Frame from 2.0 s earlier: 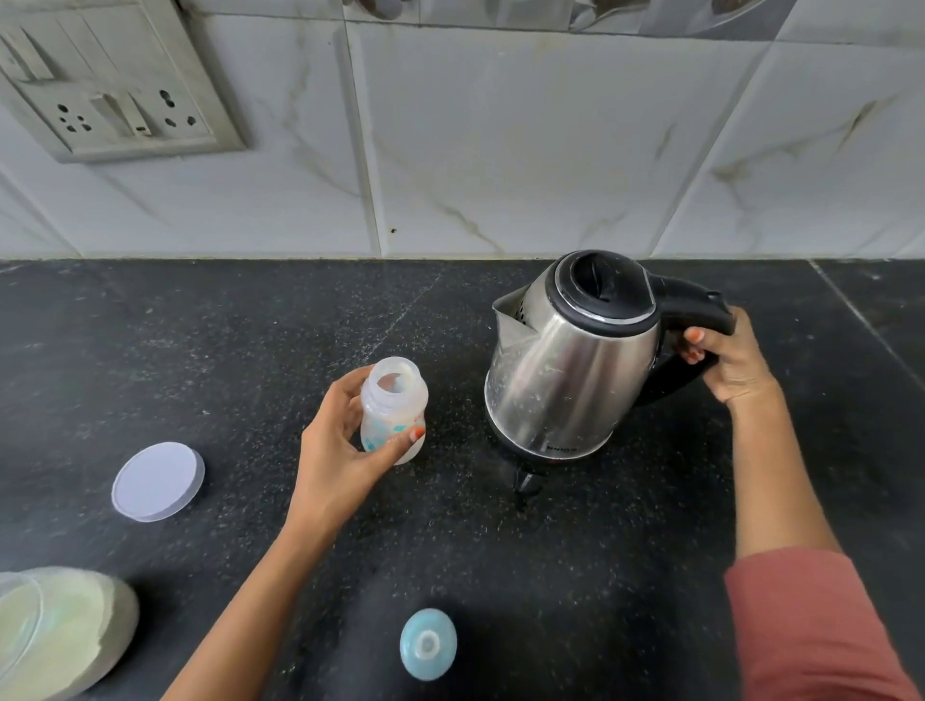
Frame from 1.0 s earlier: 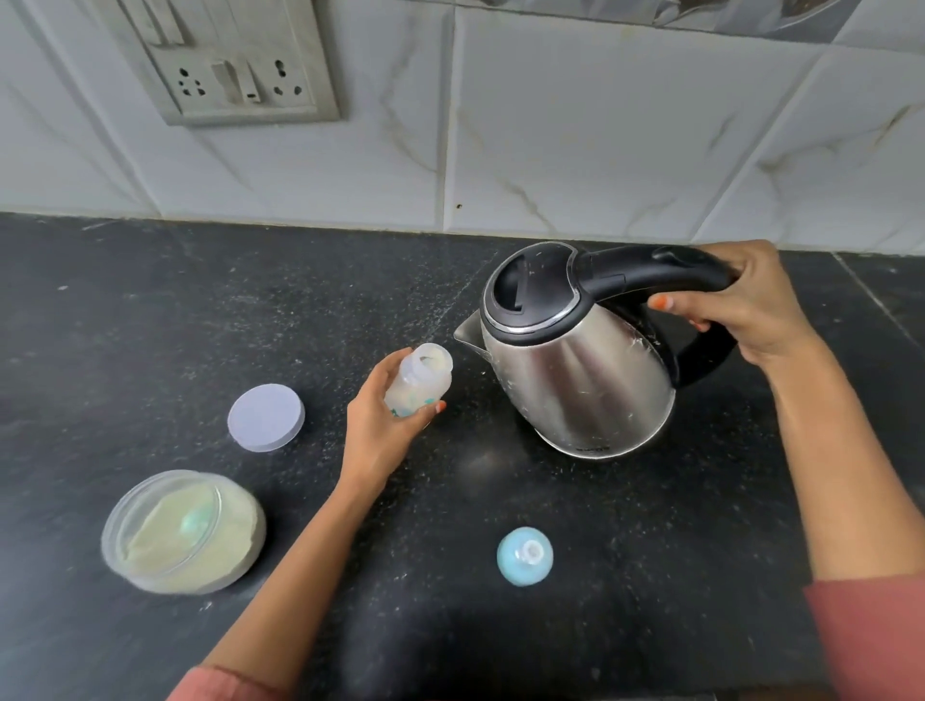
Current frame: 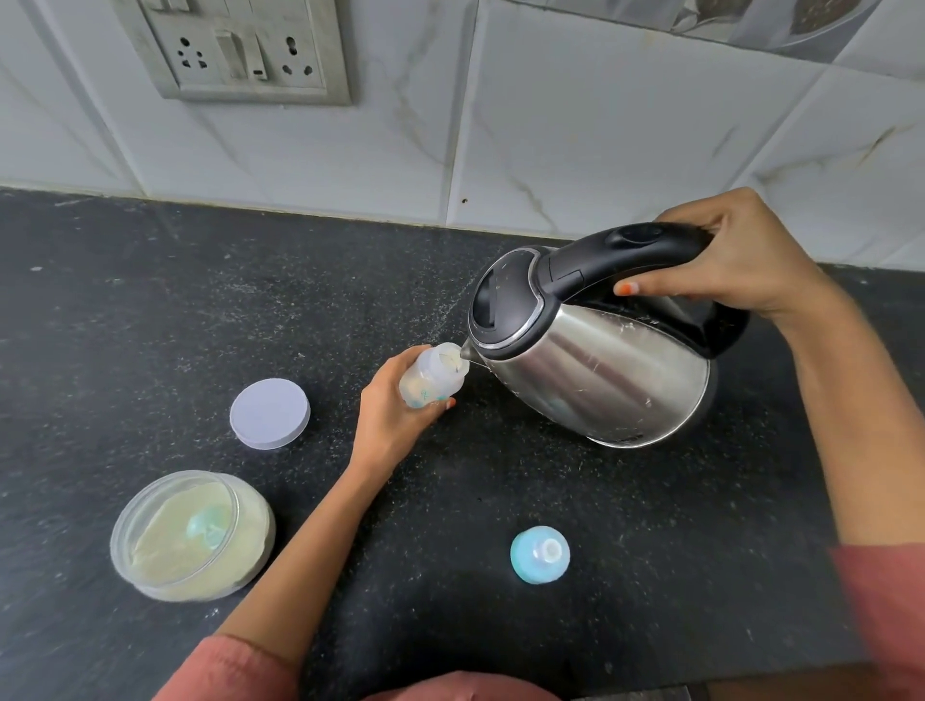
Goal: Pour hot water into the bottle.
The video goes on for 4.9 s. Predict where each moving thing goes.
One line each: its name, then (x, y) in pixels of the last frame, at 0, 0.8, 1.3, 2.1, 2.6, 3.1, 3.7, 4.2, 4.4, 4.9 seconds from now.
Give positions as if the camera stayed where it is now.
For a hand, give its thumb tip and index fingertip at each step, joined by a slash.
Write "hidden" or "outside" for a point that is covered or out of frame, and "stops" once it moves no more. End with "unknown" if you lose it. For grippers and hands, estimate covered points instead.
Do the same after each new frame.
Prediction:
stainless steel electric kettle: (596, 344) (596, 336) (602, 334) (605, 331) (607, 332) stops
right hand: (612, 290)/(623, 264) (606, 282)/(627, 252) (611, 281)/(643, 253) (614, 279)/(633, 253) (621, 278)/(634, 254) (621, 276)/(637, 251) stops

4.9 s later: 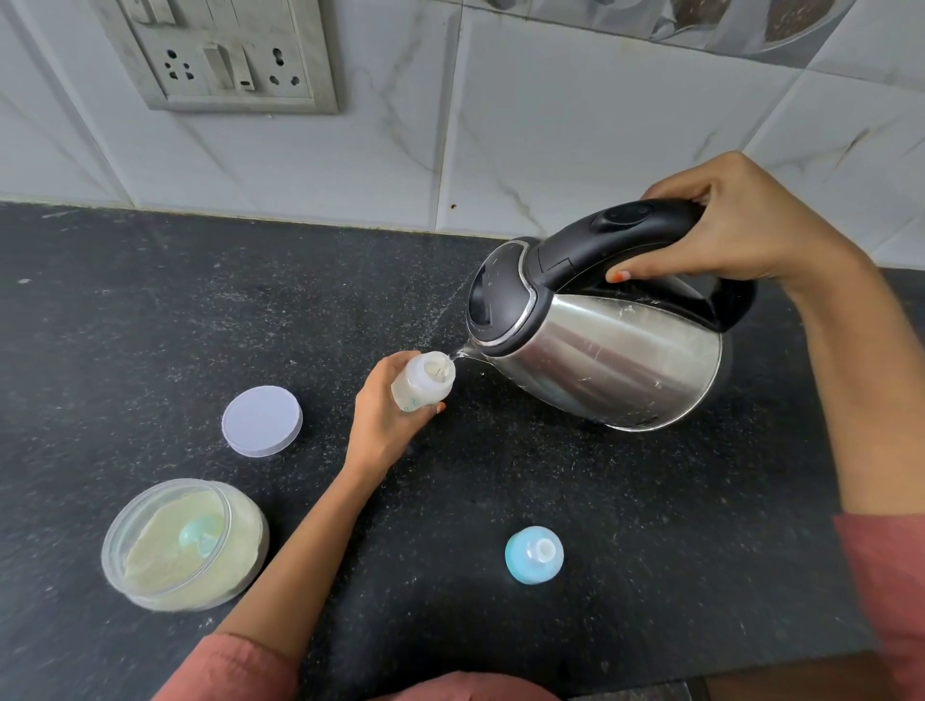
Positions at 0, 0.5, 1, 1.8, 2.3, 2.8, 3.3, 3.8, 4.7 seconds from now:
stainless steel electric kettle: (598, 328) (598, 326) (595, 333) (607, 326) (601, 331) (591, 359) (639, 360) (659, 333) (649, 327)
translucent baby bottle: (422, 382) (425, 382) (427, 383) (429, 384) (429, 384) (432, 382) (437, 395) (439, 420) (458, 432)
left hand: (443, 406)/(418, 355) (444, 406)/(419, 356) (447, 407)/(422, 358) (449, 408)/(425, 357) (448, 409)/(427, 358) (457, 408)/(431, 357) (463, 414)/(430, 364) (462, 441)/(432, 389) (479, 456)/(453, 402)
right hand: (608, 275)/(622, 248) (608, 273)/(621, 248) (607, 282)/(619, 256) (617, 271)/(625, 244) (614, 278)/(626, 252) (634, 301)/(643, 275) (747, 314)/(757, 311) (765, 306)/(771, 311) (750, 306)/(756, 294)

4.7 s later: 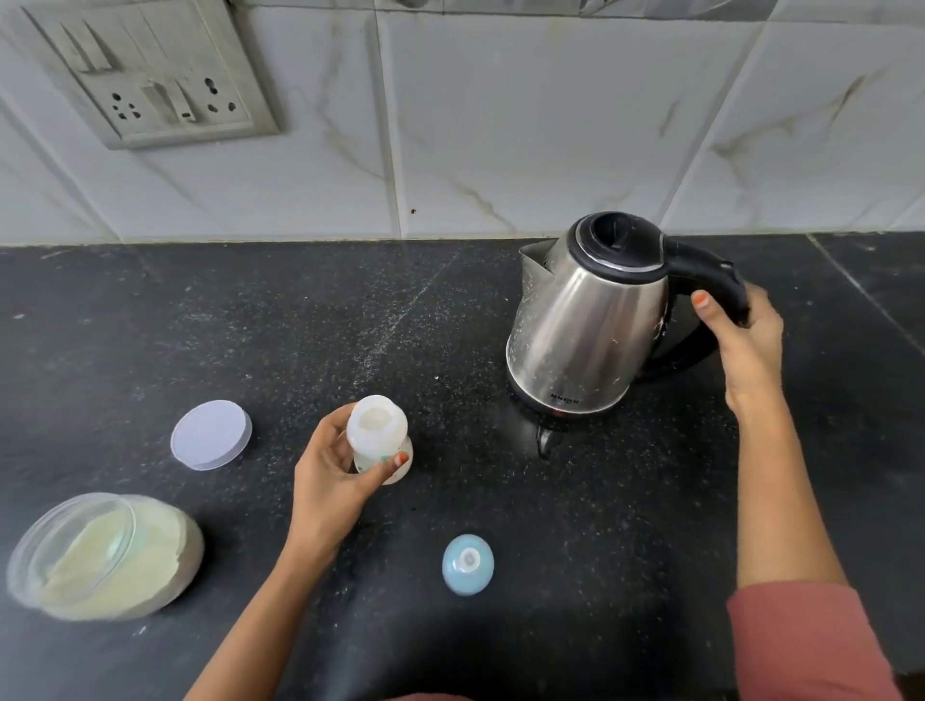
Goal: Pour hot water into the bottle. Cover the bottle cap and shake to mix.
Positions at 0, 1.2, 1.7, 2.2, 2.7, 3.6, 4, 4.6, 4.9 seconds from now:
stainless steel electric kettle: (590, 318) (566, 328) stops
translucent baby bottle: (379, 439) (346, 542) (339, 550) (327, 557) (329, 559) (336, 554) (340, 552) stops
blue bottle cap with teat and clear cover: (467, 564) (467, 563) (347, 512) (328, 531) (333, 530) (344, 519) stops
left hand: (403, 463)/(371, 409) (374, 574)/(344, 508) (371, 576)/(341, 510) (360, 581)/(342, 508) (358, 578)/(340, 505) (367, 576)/(341, 508) stops
right hand: (690, 288)/(705, 273) (442, 589)/(464, 519) (317, 551)/(346, 459) (314, 557)/(314, 470) (328, 582)/(329, 464) (311, 562)/(350, 488) (334, 569)/(336, 494) (334, 568)/(339, 493) (309, 579)/(334, 481)

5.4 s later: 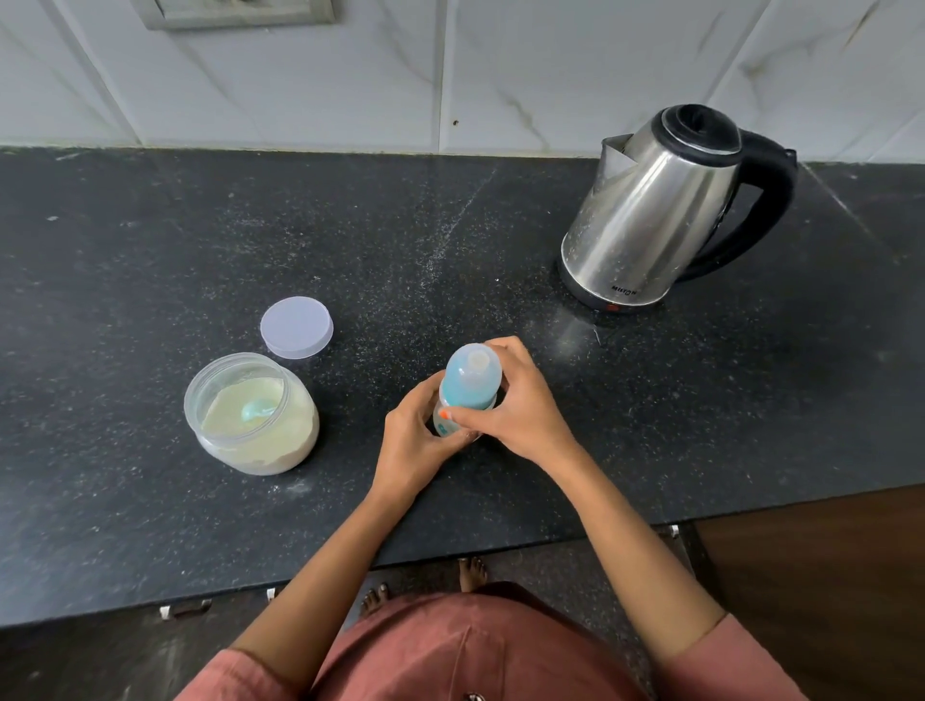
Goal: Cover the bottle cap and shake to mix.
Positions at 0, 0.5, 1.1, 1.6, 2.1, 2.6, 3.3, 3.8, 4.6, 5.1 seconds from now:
translucent baby bottle: (464, 409) (462, 409) (464, 411) (464, 412) (464, 411) (464, 412) (473, 402) (547, 392) (513, 419) (561, 374)
blue bottle cap with teat and clear cover: (471, 377) (470, 377) (472, 377) (473, 379) (472, 379) (472, 380) (487, 371) (600, 343) (556, 355) (626, 330)
left hand: (479, 429)/(461, 372) (480, 427)/(462, 370) (488, 432)/(467, 374) (484, 421)/(468, 368) (483, 423)/(467, 371) (485, 423)/(467, 370) (454, 429)/(428, 361) (429, 394)/(409, 351) stops
right hand: (440, 415)/(455, 356) (457, 420)/(463, 353) (463, 425)/(454, 359) (445, 409)/(464, 358) (443, 418)/(464, 357) (449, 413)/(467, 359) (452, 417)/(472, 381) (566, 365)/(541, 359) (506, 410)/(513, 385) (574, 350)/(575, 340)

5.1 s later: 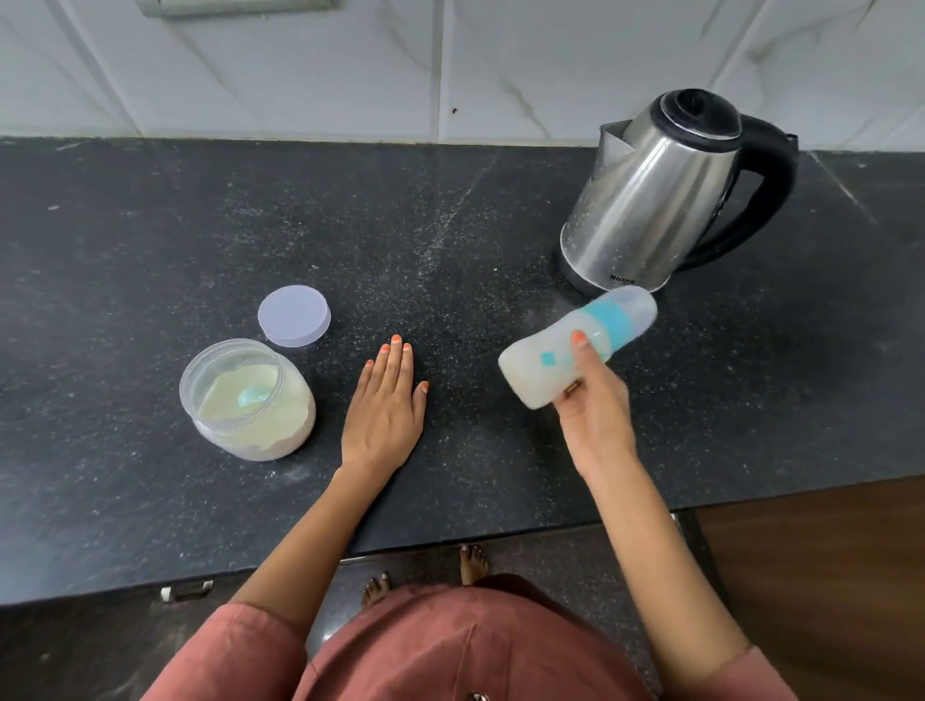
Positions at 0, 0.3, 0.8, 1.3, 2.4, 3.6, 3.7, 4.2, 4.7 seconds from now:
translucent baby bottle: (555, 361) (532, 379) (537, 370) (509, 414) (518, 387) (544, 373) (507, 422) (546, 367) (512, 402)
blue bottle cap with teat and clear cover: (620, 317) (585, 317) (598, 315) (544, 342) (572, 327) (614, 332) (550, 349) (612, 318) (561, 331)
right hand: (568, 338)/(569, 327) (540, 355)/(541, 341) (541, 349)/(545, 333) (508, 396)/(510, 375) (529, 361)/(529, 346) (558, 354)/(557, 338) (500, 418)/(510, 383) (570, 338)/(561, 327) (525, 380)/(519, 363)

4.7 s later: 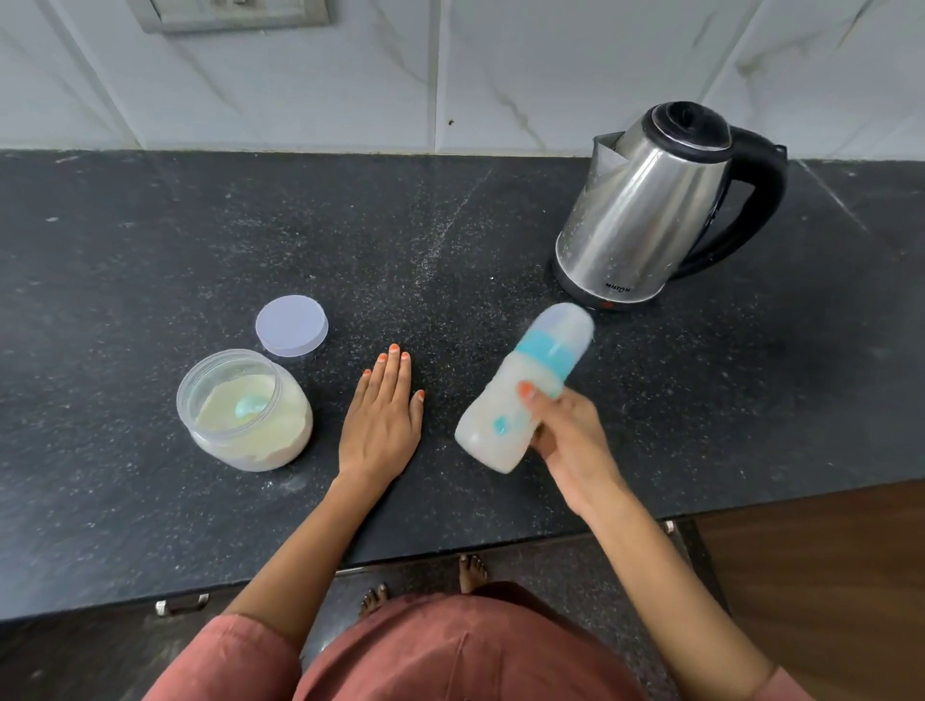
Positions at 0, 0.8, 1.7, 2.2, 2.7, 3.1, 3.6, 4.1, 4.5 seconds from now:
translucent baby bottle: (509, 411) (511, 424) (532, 392) (496, 443) (542, 384) (530, 383) (483, 432) (509, 402) (526, 382)
blue bottle cap with teat and clear cover: (556, 340) (553, 356) (591, 341) (537, 368) (604, 340) (593, 345) (516, 360) (554, 339) (581, 334)
right hand: (521, 388)/(515, 371) (510, 405)/(509, 384) (546, 369)/(538, 354) (510, 416)/(487, 400) (561, 358)/(554, 345) (544, 362)/(543, 351) (477, 411)/(482, 394) (519, 371)/(515, 364) (536, 356)/(535, 346)

